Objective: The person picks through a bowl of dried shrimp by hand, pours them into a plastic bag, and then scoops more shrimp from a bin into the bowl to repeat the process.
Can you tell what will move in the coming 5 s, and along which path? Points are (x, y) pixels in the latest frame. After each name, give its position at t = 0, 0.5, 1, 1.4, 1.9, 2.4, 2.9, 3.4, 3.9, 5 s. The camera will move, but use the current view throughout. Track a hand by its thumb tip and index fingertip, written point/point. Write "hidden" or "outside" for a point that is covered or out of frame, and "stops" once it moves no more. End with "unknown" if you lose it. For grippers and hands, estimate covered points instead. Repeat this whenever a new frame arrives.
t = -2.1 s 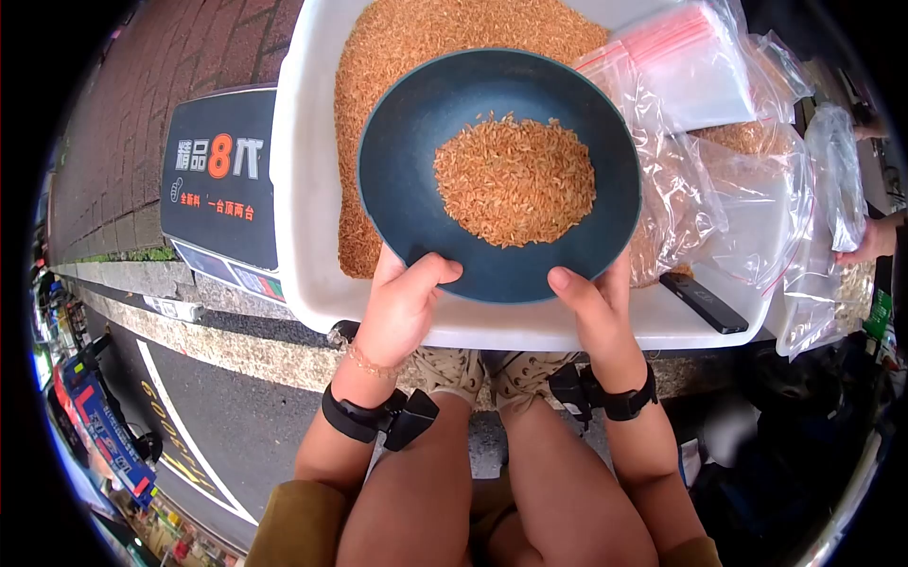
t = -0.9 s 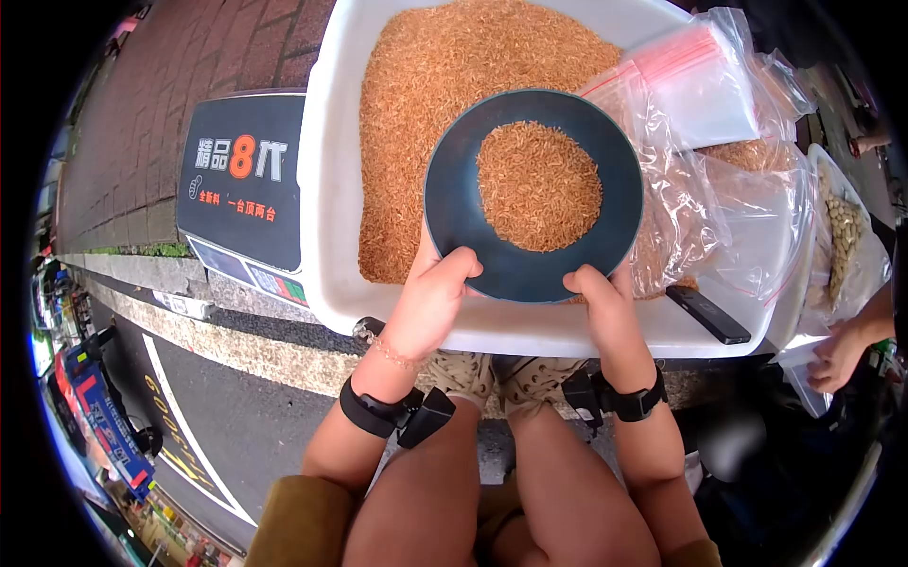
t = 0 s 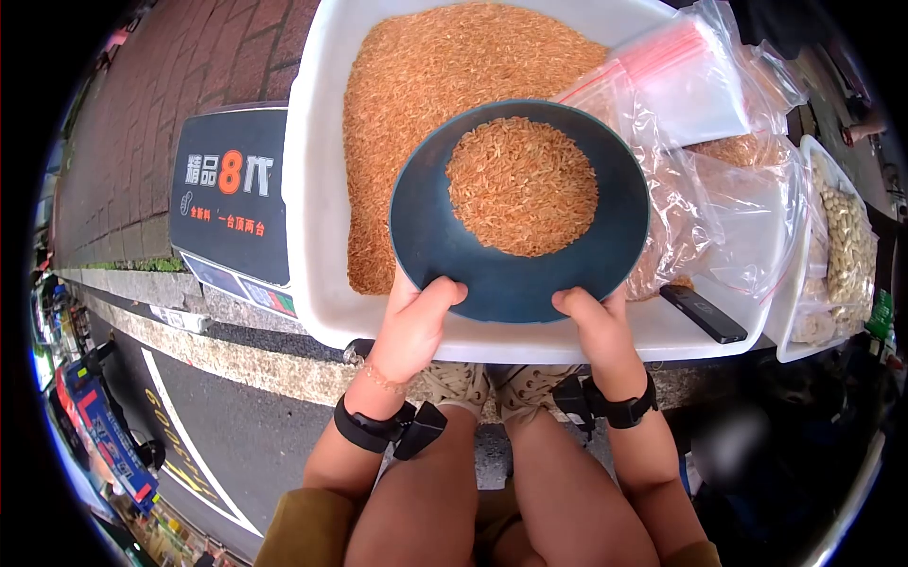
dark blue plastic bowl: (519, 210) (532, 225) (539, 237) (541, 236) (522, 231) (477, 190) (479, 192) (479, 192) (484, 193) (518, 205)
left hand: (456, 279)/(456, 235) (466, 286)/(445, 202) (472, 293)/(460, 203) (470, 292)/(457, 204) (457, 283)/(464, 231) (437, 259)/(441, 213) (441, 257)/(445, 214) (439, 257)/(446, 216) (445, 257)/(449, 214) (458, 293)/(430, 203)
right hand: (557, 288)/(570, 229) (622, 231)/(631, 192) (603, 208)/(602, 188) (605, 205)/(607, 191) (610, 225)/(618, 217) (762, 273)/(765, 275) (793, 287)/(795, 287) (753, 287)/(756, 289) (752, 287)/(752, 289) (549, 293)/(595, 221)

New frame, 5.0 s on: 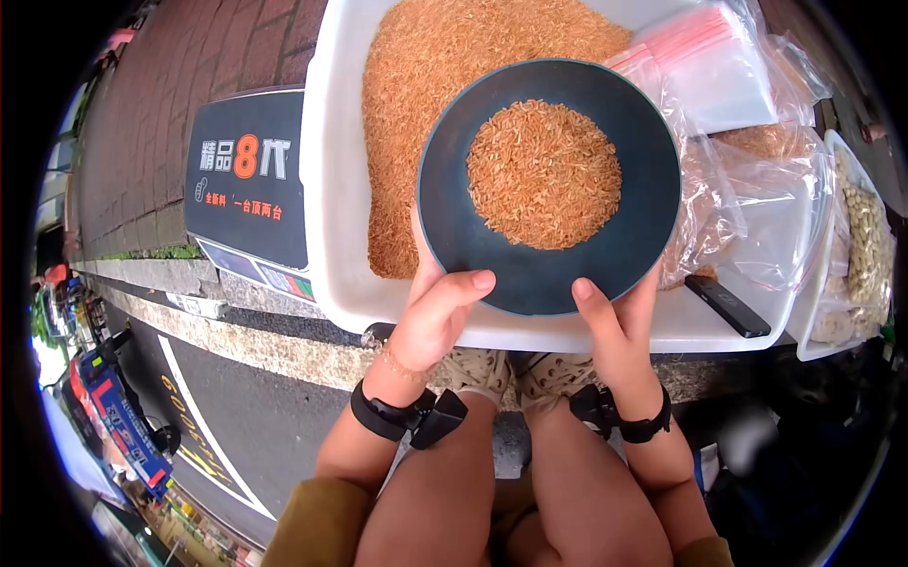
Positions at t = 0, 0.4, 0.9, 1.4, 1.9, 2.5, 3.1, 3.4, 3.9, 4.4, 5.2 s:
dark blue plastic bowl: (548, 186) (554, 188) (562, 190) (567, 223) (549, 203) (543, 192) (546, 191) stops
left hand: (485, 277)/(455, 184) (494, 280)/(457, 186) (514, 287)/(451, 182) (497, 281)/(471, 189) (486, 291)/(453, 192) (488, 275)/(451, 184) (482, 272)/(481, 208) (489, 270)/(458, 187) (486, 266)/(486, 217) (486, 265)/(454, 185) (486, 265)/(472, 195)
right hand: (580, 279)/(626, 205) (586, 277)/(628, 209) (596, 274)/(624, 207) (663, 261)/(626, 224) (626, 251)/(637, 195) (578, 268)/(612, 198) (579, 277)/(601, 210) (584, 274)/(604, 208) (584, 273)/(606, 204) (582, 273)/(603, 207) (579, 272)/(586, 222)

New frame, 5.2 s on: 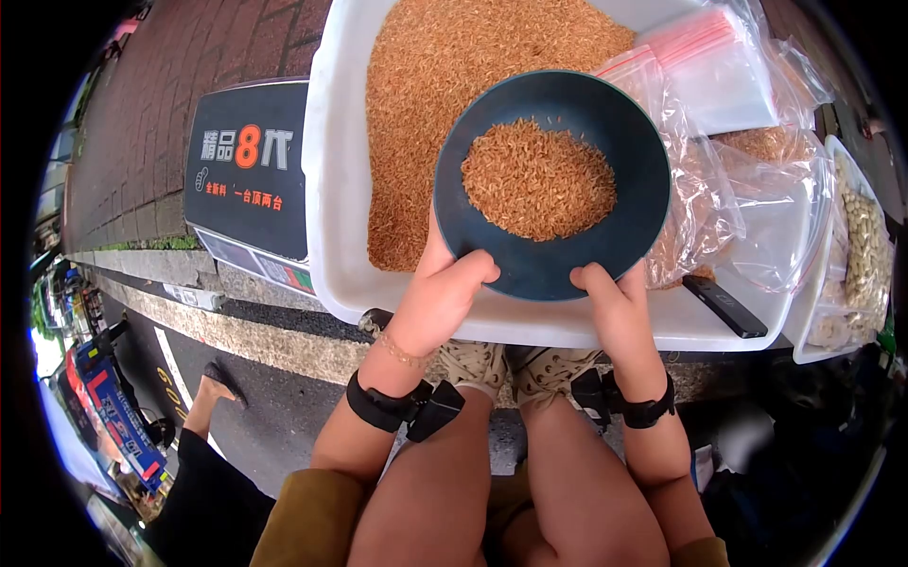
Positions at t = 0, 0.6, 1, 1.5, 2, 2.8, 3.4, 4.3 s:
left hand: (487, 258)/(475, 188) (487, 264)/(474, 188) (481, 263)/(480, 204) (479, 260)/(480, 207) (478, 263)/(473, 195) (496, 254)/(470, 169) (480, 249)/(467, 171) (480, 255)/(458, 170)
right hand: (579, 267)/(587, 217) (581, 271)/(587, 226) (580, 275)/(585, 230) (581, 281)/(587, 236) (588, 251)/(592, 215) (597, 241)/(614, 184) (595, 263)/(619, 194) (590, 259)/(599, 208)

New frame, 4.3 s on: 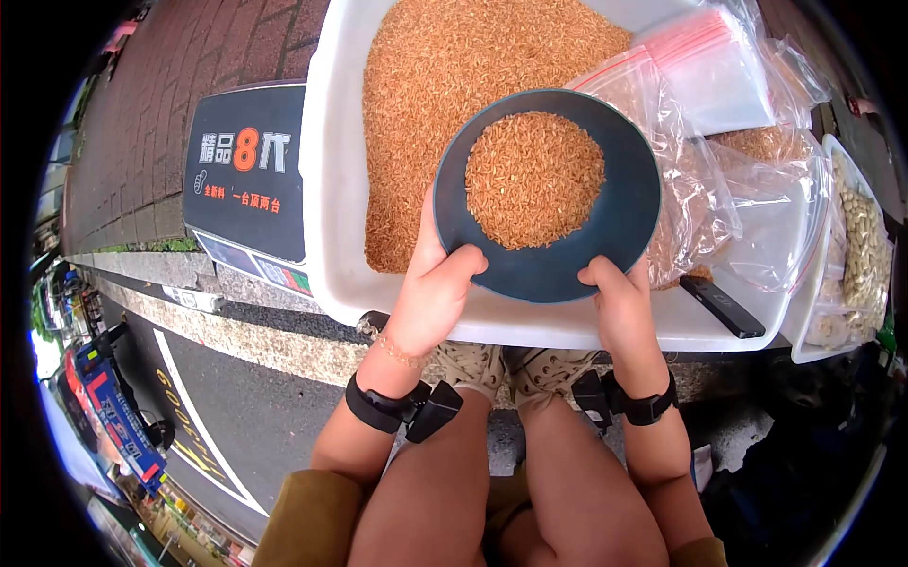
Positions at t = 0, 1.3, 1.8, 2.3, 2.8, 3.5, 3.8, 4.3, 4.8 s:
dark blue plastic bowl: (548, 196) (542, 193) (544, 196) (538, 194) (466, 152) (453, 153) (446, 154) (436, 124) (462, 137)
clear zip bag with red seal: (681, 170) (681, 170) (681, 170) (681, 170) (681, 170) (653, 189) (613, 146) (608, 189) (616, 197)
left hand: (476, 257)/(454, 172) (468, 265)/(449, 172) (467, 267)/(450, 172) (471, 265)/(448, 171) (428, 234)/(424, 178) (431, 232)/(413, 169) (424, 241)/(374, 175) (400, 225)/(304, 143) (411, 245)/(301, 139)
right hand: (586, 260)/(594, 210) (586, 263)/(589, 231) (587, 262)/(593, 226) (583, 262)/(589, 225) (650, 231)/(684, 182) (597, 101)/(591, 60) (613, 173)/(606, 148) (579, 243)/(553, 221) (575, 258)/(544, 232)

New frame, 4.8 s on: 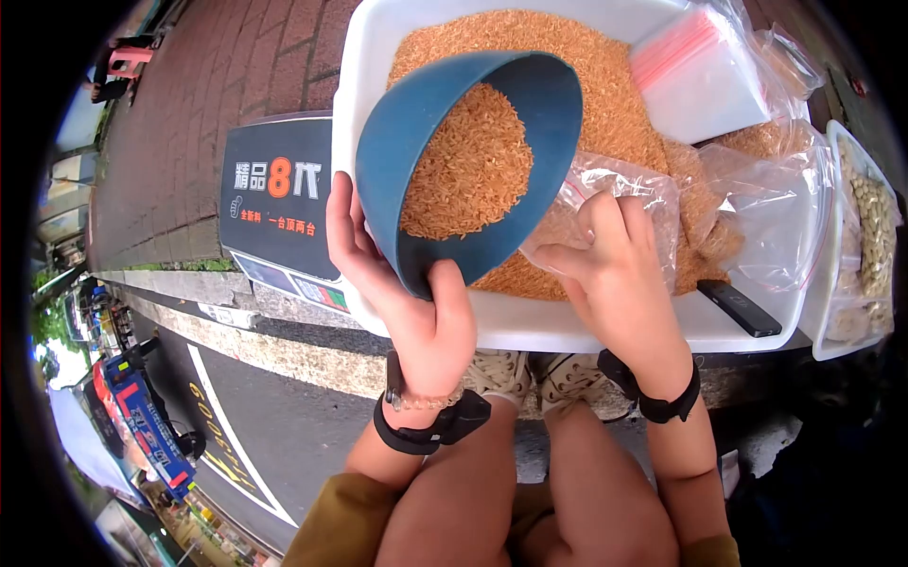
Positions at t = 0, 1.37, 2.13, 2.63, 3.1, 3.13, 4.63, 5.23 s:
dark blue plastic bowl: (467, 170) (480, 169) (489, 167) (500, 169) hidden hidden (519, 162) (517, 157)
clear zip bag with red seal: (610, 210) (613, 209) (612, 211) (610, 210) (642, 209) (641, 207) (622, 216) (625, 213)
left hand: (432, 261)/(336, 179) (432, 265)/(332, 171) (446, 261)/(334, 165) (453, 258)/(343, 160) unknown

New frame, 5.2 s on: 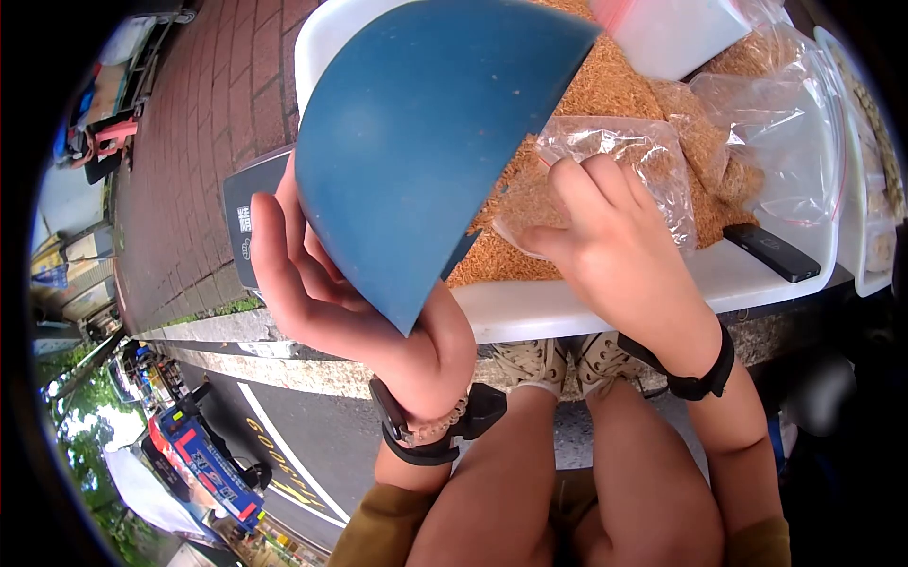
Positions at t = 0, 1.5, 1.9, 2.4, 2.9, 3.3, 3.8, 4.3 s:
dark blue plastic bowl: (426, 146) (429, 143) (464, 157) (476, 160) (476, 164) (527, 193) (539, 205) (370, 199)
clear zip bag with red seal: (606, 170) (612, 168) (661, 173) (670, 177) (667, 181) (713, 182) (646, 170) (579, 164)
left hand: (405, 264)/(258, 205) (410, 264)/(261, 194) (410, 266)/(274, 199) (417, 266)/(281, 204) (411, 267)/(274, 205) (439, 210)/(288, 210) (467, 224)/(319, 225) (391, 271)/(358, 237)
right hand: (568, 252)/(540, 227) (571, 245)/(555, 227) (570, 243)/(555, 221) (569, 231)/(550, 210) (571, 237)/(555, 215) (576, 239)/(570, 218) (582, 231)/(570, 213) (609, 213)/(609, 197)

